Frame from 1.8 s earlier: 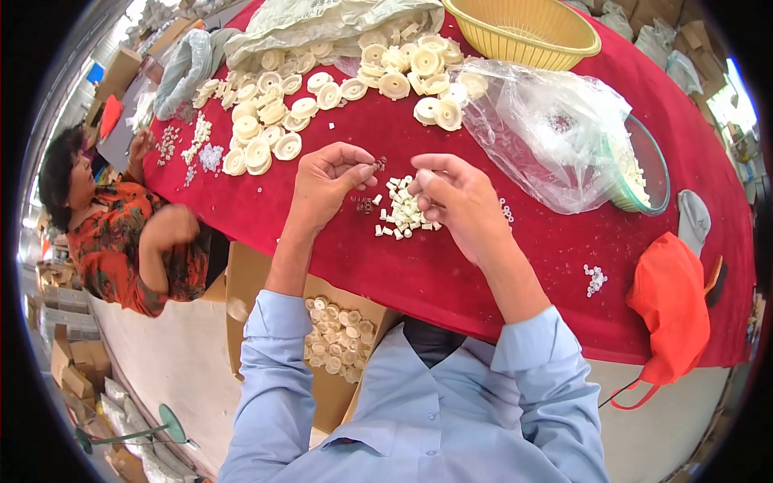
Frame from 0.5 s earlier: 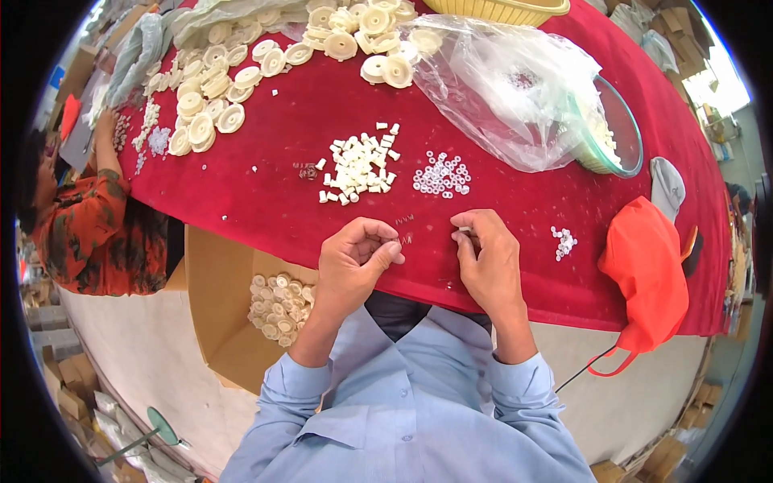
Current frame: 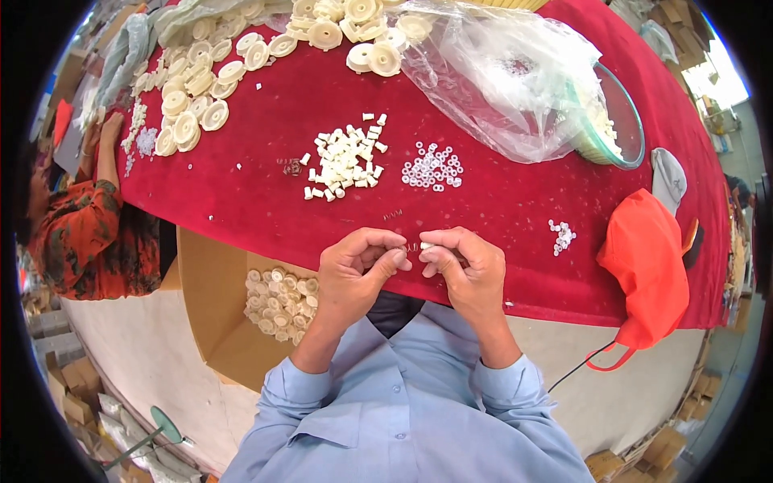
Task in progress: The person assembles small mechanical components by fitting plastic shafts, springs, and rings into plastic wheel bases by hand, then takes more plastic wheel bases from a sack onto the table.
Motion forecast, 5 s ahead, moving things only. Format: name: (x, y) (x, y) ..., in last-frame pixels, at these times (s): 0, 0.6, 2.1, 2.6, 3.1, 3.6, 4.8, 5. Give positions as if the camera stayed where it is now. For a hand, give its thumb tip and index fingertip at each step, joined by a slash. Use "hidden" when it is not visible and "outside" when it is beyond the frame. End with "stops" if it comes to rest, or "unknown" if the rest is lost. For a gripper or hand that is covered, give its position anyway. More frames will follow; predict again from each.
small white plastic shaft: (426, 246) (427, 259) (417, 284) (418, 265) (427, 264) (422, 277) stops
small metal spring: (412, 246) (415, 262) (411, 284) (413, 256) (422, 254) (416, 268) stops
clear plastic bag of rings: (507, 80) (507, 80) (507, 80) (507, 80) (507, 80) (500, 82) (492, 83) (492, 83)
bunch of cream plastic wheel bases: (348, 24) (348, 24) (348, 24) (348, 24) (348, 24) (336, 14) (272, 33) (262, 42)
left hand: (400, 253)/(401, 239) (403, 270)/(403, 256) (403, 282)/(406, 283) (379, 198)/(377, 180) (385, 81)/(382, 66) (424, 58)/(430, 21) (379, 28)/(380, 11) (327, 50)/(338, 29)
right hand: (429, 247)/(425, 238) (430, 255)/(423, 247) (421, 284)/(420, 272) (419, 275)/(425, 268) (426, 274)/(438, 265) (421, 286)/(432, 274) stops

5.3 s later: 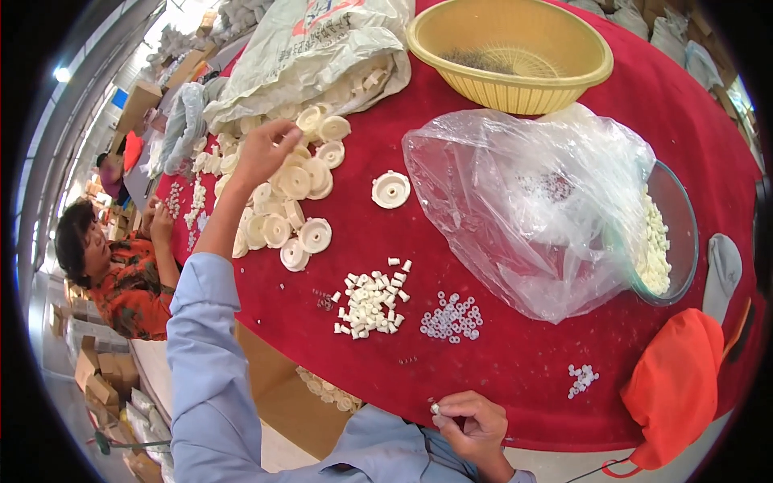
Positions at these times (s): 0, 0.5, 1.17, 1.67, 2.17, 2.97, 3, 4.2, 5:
small white plastic shaft: (435, 409) (439, 417) hidden hidden (443, 421) (446, 414) (445, 414) (440, 398) (437, 385)
small metal spring: (431, 402) (435, 411) hidden hidden hidden (440, 407) (440, 407) (435, 390) (434, 377)
clear plastic bag of rings: (531, 205) (531, 205) (531, 205) (531, 205) (531, 205) (531, 205) (531, 205) (530, 211) (572, 209)
white woven sack: (320, 54) (314, 50) (317, 48) (314, 39) (303, 35) (323, 44) (326, 45) (312, 59) (312, 59)
bunch of cream plastic wheel bases: (296, 181) (296, 181) (296, 181) (296, 181) (290, 144) (340, 153) (343, 153) (312, 178) (312, 178)
left hand: (303, 146)/(304, 139) (287, 93)/(273, 91) (279, 78)/(284, 65) (297, 58)/(302, 48) (292, 60)/(292, 46) (364, 76)/(352, 69) (375, 74)/(362, 66) (437, 170)/(449, 147) (532, 201)/(531, 131)
right hand: (434, 415)/(443, 409) (437, 422)/(448, 415) (445, 423)/(455, 415) (443, 423)/(453, 413) (443, 432)/(451, 423) (445, 419)/(452, 412) (445, 419)/(452, 412) (438, 405)/(446, 397) (438, 391)/(443, 385)

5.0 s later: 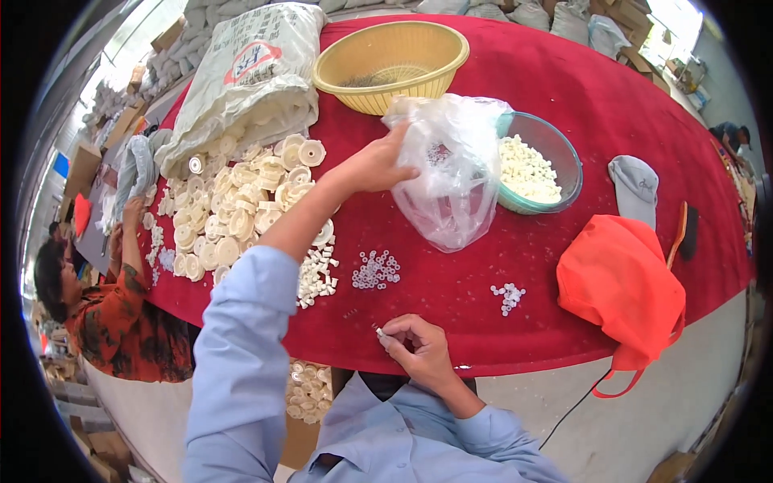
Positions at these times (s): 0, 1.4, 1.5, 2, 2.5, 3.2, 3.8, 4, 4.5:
cream plastic wheel base: hidden (293, 182) (281, 213) (351, 319) (366, 327) (376, 339) (367, 348) stops
left hand: (416, 171)/(405, 122) (293, 186)/(296, 174) (269, 201)/(288, 199) (328, 322)/(348, 310) (350, 336)/(360, 321) (363, 352)/(365, 336) (370, 351)/(364, 338) (365, 351)/(363, 340) (362, 351)/(356, 338)
right hand: (383, 339)/(385, 332) (390, 329)/(392, 325) (389, 331)/(391, 325) (375, 347)/(378, 338) (376, 341)/(377, 336) (379, 347)/(377, 326) (378, 349)/(373, 332) (389, 336)/(384, 317) (392, 287)/(390, 282)

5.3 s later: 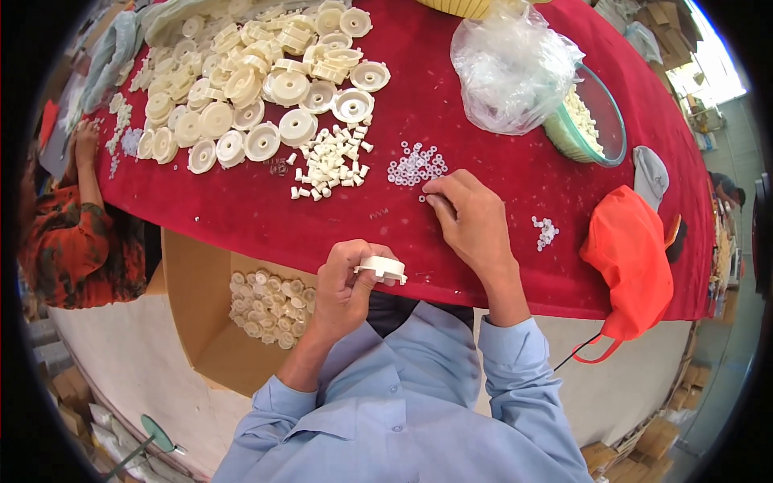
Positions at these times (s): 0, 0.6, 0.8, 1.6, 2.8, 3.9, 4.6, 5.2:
cream plastic wheel base: (382, 269) (383, 309) (383, 316) (383, 319) (369, 315) (322, 302) hidden hidden
left hand: (377, 265)/(370, 253) (371, 292)/(372, 293) (372, 298)/(369, 297) (375, 301)/(372, 303) (362, 302)/(363, 292) (320, 308)/(313, 290) (273, 225)/(268, 224) (372, 218)/(371, 209)
right hand: (436, 198)/(435, 190) (397, 280)/(395, 273) (389, 296)/(385, 289) (386, 293)/(381, 291) (382, 310)/(376, 293) (353, 319)/(353, 301) (310, 203)/(309, 200) (425, 214)/(427, 204)

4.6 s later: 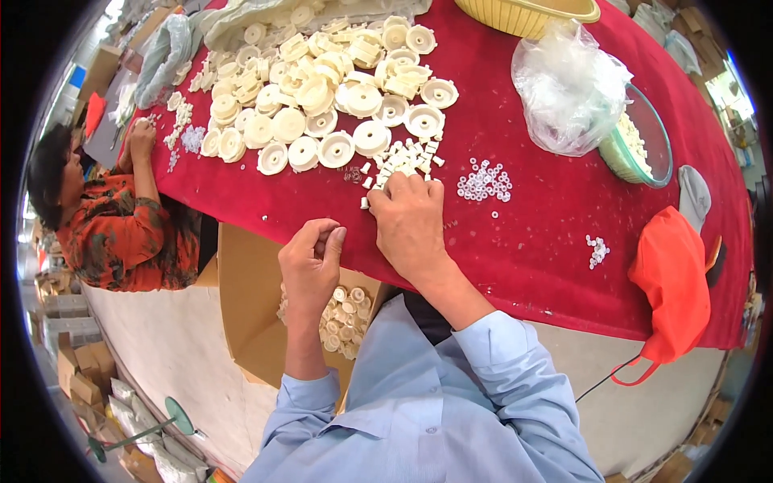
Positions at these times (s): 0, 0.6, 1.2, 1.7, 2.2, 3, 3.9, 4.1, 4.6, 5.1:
small white plastic shaft: hidden (485, 220) (458, 235) (445, 251) (447, 250) (443, 247) (441, 241) (435, 239) (437, 241) hidden
small metal spring: (448, 225) (448, 226) (452, 236) (443, 250) (443, 242) (442, 241) (439, 235) (434, 232) (435, 234) hidden
cream plastic wheel base: (336, 149) (336, 149) (336, 149) (336, 149) (336, 149) (322, 159) (426, 226) (428, 226) (434, 232) (441, 243)
left hand: (341, 228)/(336, 228) (437, 228)/(437, 220) (441, 240)/(435, 233) (436, 247)/(440, 244) (353, 175)/(340, 153) (330, 149)/(320, 135) (424, 230)/(418, 215) (426, 233)/(420, 217) (425, 244)/(428, 225) (429, 256)/(435, 233)
right hand: (379, 210)/(377, 207) (488, 226)/(490, 217) (464, 239)/(461, 231) (452, 255)/(449, 242) (454, 259)/(451, 250) (449, 256)/(448, 248) (442, 248)/(446, 238) (440, 245)/(442, 236) (440, 248)/(448, 235) (442, 251)/(448, 228)

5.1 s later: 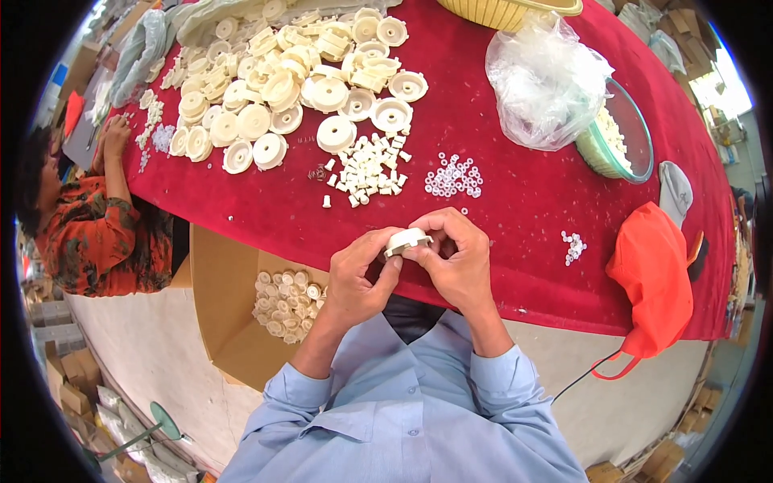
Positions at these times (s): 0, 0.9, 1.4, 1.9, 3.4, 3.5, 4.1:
left hand: (397, 256)/(402, 232) (390, 247)/(392, 227) (391, 248)/(392, 223) (391, 249)/(394, 227) (380, 242)/(388, 224) stops
right hand: (410, 250)/(416, 226) (404, 252)/(404, 226) (404, 251)/(403, 220) (406, 247)/(403, 219) stops

